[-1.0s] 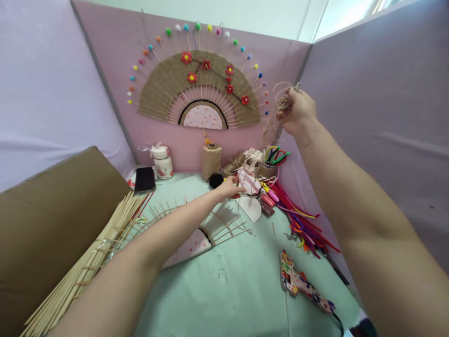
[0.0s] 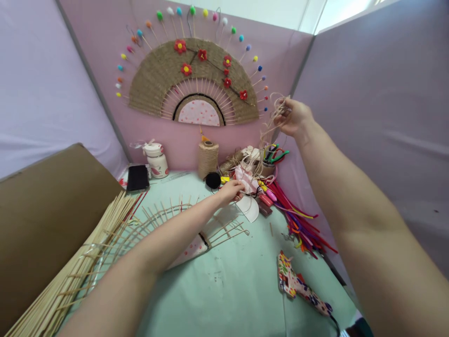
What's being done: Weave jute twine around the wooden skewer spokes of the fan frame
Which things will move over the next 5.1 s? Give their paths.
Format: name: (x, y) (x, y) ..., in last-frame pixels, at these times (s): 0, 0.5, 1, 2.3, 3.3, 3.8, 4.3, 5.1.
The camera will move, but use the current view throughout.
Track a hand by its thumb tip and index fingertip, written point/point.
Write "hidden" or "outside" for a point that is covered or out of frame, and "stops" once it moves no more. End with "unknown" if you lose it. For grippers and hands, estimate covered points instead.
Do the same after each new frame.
loose jute twine: (270, 131) (242, 186) (249, 156) (224, 175) (223, 168) (233, 157) (256, 158) (295, 152)
left hand: (246, 186)/(243, 187) (244, 212)/(244, 209) (277, 260)/(280, 238) (226, 156)/(226, 157) (221, 144)/(220, 140) (211, 151)/(211, 146) (183, 140)/(181, 140) (247, 173)/(245, 172)

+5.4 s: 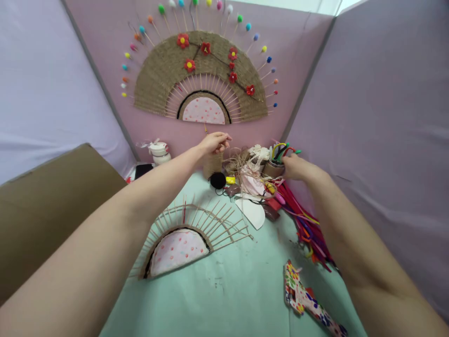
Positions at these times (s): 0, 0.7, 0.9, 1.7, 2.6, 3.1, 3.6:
loose jute twine: (246, 173) (245, 178) (251, 181) (245, 184) (228, 175) (228, 183) (229, 191)

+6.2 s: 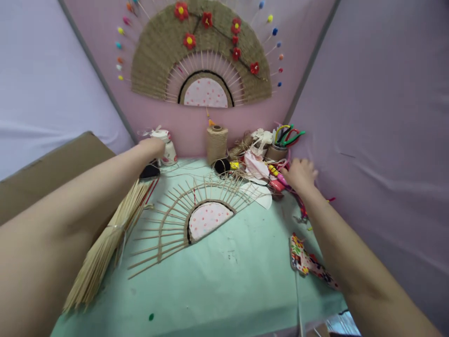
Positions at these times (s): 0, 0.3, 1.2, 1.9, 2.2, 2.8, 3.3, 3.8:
loose jute twine: (232, 175) (232, 175) (233, 141) (221, 180) (222, 176) (229, 137) (190, 178) (205, 179)
left hand: (168, 156)/(167, 152) (212, 172)/(214, 173) (146, 96)/(143, 103) (173, 160)/(171, 154) (210, 168)/(211, 161) (177, 141)/(175, 138) (209, 121)/(212, 108) (211, 262)/(206, 249)
right hand: (280, 168)/(288, 165) (260, 173)/(257, 172) (292, 154)/(294, 154) (246, 179)/(244, 180) (247, 163)/(248, 164) (343, 136)/(351, 131) (231, 148)/(235, 128) (225, 165)/(226, 170)

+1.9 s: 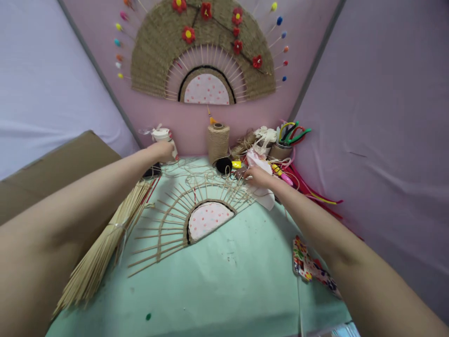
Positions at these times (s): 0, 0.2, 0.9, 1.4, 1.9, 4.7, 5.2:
loose jute twine: (221, 180) (222, 176) (229, 135) (188, 178) (204, 178) hidden (230, 224)
skewer fan frame with pink dotted base: (201, 209) (201, 209) (201, 209) (201, 209) (201, 209) (89, 177) (126, 164)
left hand: (173, 160)/(170, 154) (210, 168)/(211, 160) (176, 140)/(174, 137) (207, 119)/(210, 106) (208, 265)/(204, 251) outside/(17, 156) (46, 154)/(84, 143)
right hand: (248, 179)/(245, 180) (248, 163)/(249, 164) (352, 133)/(362, 128) (230, 147)/(235, 126) (225, 165)/(226, 169) unknown

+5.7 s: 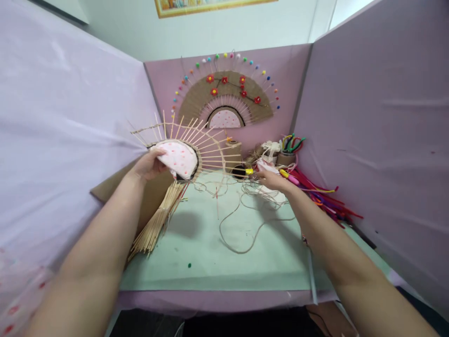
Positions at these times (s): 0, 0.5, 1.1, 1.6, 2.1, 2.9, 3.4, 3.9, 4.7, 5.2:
loose jute twine: (247, 201) (263, 206) (273, 213) (277, 218) (276, 223) (264, 222) (254, 218) (255, 219) (246, 207) (250, 209)
skewer fan frame with pink dotted base: (185, 152) (214, 159) (215, 178) (216, 182) (218, 185) (228, 192) (223, 193) (222, 201) (217, 208) (219, 212)
left hand: (167, 152)/(173, 147) (196, 159)/(196, 159) (201, 181)/(200, 178) (200, 184)/(202, 183) (200, 185)/(201, 183) (213, 191)/(214, 187) (208, 193)/(207, 187) unknown
right hand: (255, 180)/(251, 178) (277, 199)/(263, 205) (300, 218)/(293, 213) (322, 206)/(320, 202) (331, 205)/(330, 204) (254, 196)/(248, 190) (248, 193)/(244, 189) (243, 197)/(240, 192) (233, 214)/(236, 210) (235, 214)/(240, 216)

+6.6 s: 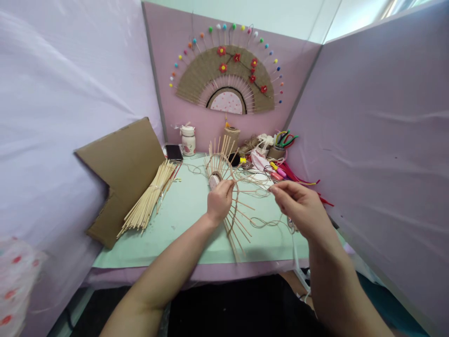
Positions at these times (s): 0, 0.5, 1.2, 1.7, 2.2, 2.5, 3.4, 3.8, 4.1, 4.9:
loose jute twine: (258, 201) (264, 202) (267, 203) (266, 203) (263, 180) (276, 190) (275, 194) (257, 204) (268, 201) (268, 213)
floral patterned hot glue gun: (292, 225) (292, 225) (297, 217) (296, 199) (263, 187) (248, 182) (248, 187) (268, 181) (299, 166) (266, 166)
left hand: (233, 185)/(237, 184) (233, 185)/(236, 185) (234, 183)/(226, 181) (227, 188)/(228, 176) (220, 189)/(218, 180) (222, 188)/(219, 182) (224, 186)/(211, 184) (243, 181)/(234, 179) (245, 183)/(238, 179) (256, 185)/(254, 179)
right hand: (271, 187)/(270, 193) (290, 196)/(287, 195) (297, 224)/(295, 215) (295, 205)/(284, 205) (256, 192)/(251, 196) (245, 182)/(234, 187) (244, 189)/(230, 189) (263, 184)/(251, 186) (287, 176)/(287, 188) (262, 172)/(285, 181)

